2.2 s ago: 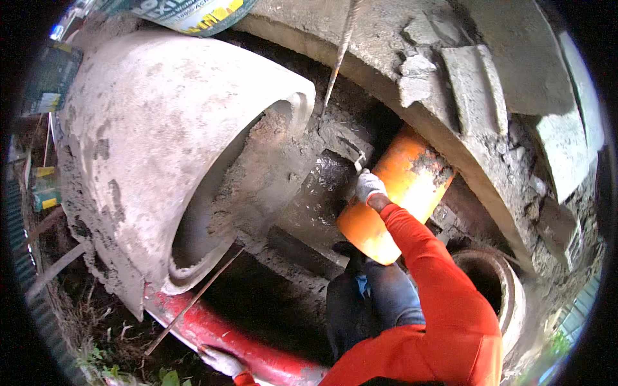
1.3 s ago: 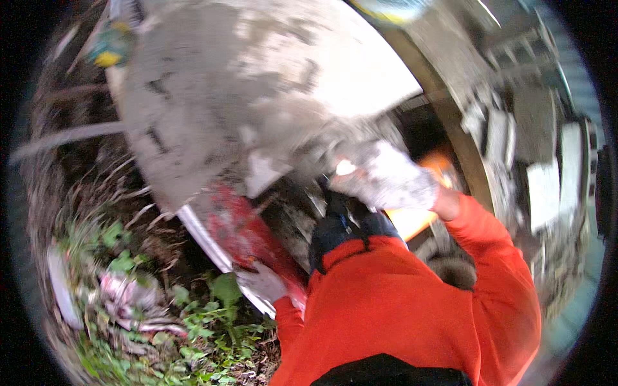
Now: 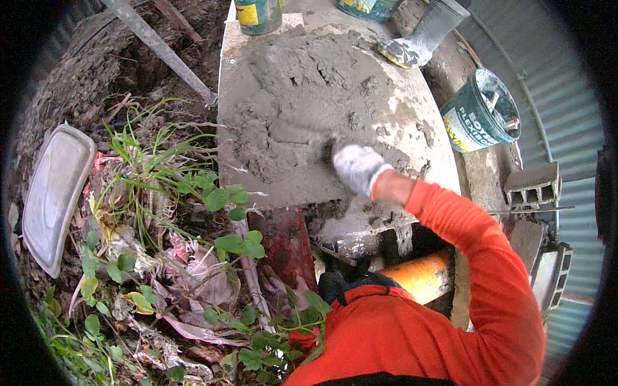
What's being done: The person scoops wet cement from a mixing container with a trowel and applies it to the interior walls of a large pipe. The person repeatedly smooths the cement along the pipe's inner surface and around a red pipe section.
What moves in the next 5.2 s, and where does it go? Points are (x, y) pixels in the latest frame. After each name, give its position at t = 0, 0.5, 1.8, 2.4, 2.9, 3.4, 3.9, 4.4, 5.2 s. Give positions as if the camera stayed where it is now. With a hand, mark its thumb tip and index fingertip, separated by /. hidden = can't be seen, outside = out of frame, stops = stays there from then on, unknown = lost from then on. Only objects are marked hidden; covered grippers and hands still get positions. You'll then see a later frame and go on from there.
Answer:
metal trowel with white handle: (326, 145) (321, 179) (437, 274) (403, 234) (415, 245) (423, 255) (403, 169) (334, 117) (306, 171)
right hand: (345, 167)/(344, 164) (320, 184)/(330, 193) (438, 280)/(433, 282) (400, 243)/(400, 243) (411, 253)/(411, 253) (417, 265)/(419, 262) (420, 197)/(418, 183) (350, 139)/(346, 132) (322, 162)/(312, 171)

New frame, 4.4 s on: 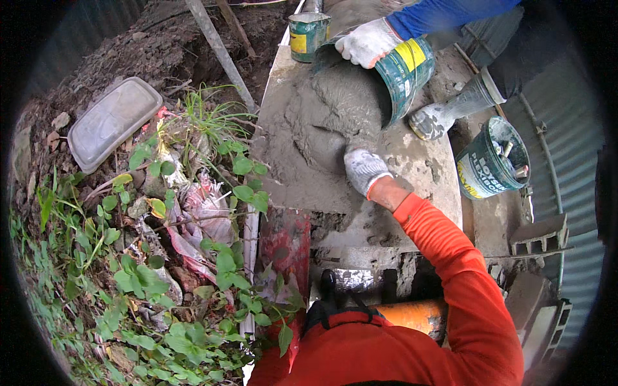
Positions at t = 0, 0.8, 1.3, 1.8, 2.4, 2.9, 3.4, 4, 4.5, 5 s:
metal trowel with white handle: (346, 143) (313, 183) (437, 249) (429, 316) (412, 292) (424, 294) (417, 302) (447, 250) (388, 176) (348, 205)
right hand: (356, 163)/(354, 158) (329, 179)/(319, 184) (448, 254)/(439, 265) (435, 321)/(428, 324) (407, 305)/(408, 307) (419, 304)/(418, 306) (413, 310)/(415, 312) (445, 267)/(447, 255) (393, 201)/(390, 196) (353, 205)/(348, 213)

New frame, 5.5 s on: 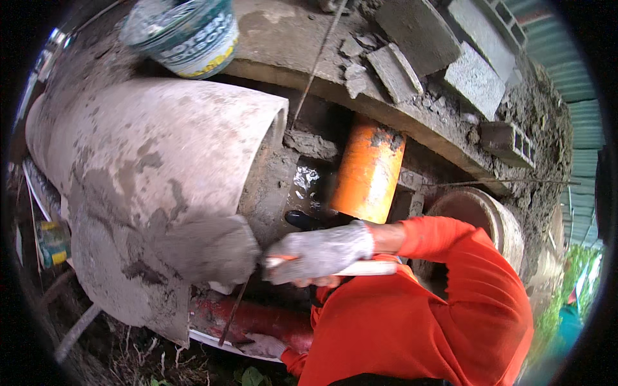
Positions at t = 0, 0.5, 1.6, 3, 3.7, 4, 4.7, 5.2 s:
metal trowel with white handle: (259, 259) (366, 155) (321, 172) (348, 176) (235, 44) (260, 17) (277, 23) (277, 23)
left hand: (248, 333)/(236, 344) (235, 348)/(224, 353) (237, 351)/(229, 358) (344, 200)/(350, 190) (229, 67)/(217, 61) (263, 40)/(256, 33) (244, 21)/(226, 22) outside
right hand: (280, 272)/(281, 277) (372, 164)/(373, 167) (318, 186)/(320, 190) (361, 208)/(350, 191) (449, 51)/(455, 35) (442, 50)/(446, 36) (435, 49)/(438, 46) (433, 46)/(437, 42)

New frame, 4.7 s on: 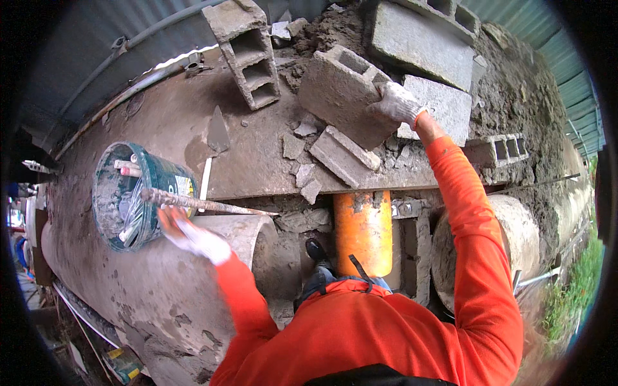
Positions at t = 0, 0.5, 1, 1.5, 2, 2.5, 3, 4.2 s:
dark gray hollow concrete block: (348, 96) (346, 97) (339, 100) (352, 106) (334, 117) (366, 141) (350, 159) (342, 167)
left hand: (177, 213)/(164, 210) (332, 56)/(304, 47) (317, 65)/(310, 64) (326, 90)/(309, 79) (313, 142)/(290, 133) (390, 208)/(376, 214) (372, 200)/(358, 210) (309, 202)/(328, 189)
right hand: (370, 108)/(373, 96) (366, 109)/(371, 95) (387, 99)/(370, 113) (382, 127)/(378, 129) (385, 112)/(386, 98) (388, 101)/(365, 75) (347, 119)/(334, 97) (346, 158)/(357, 130)

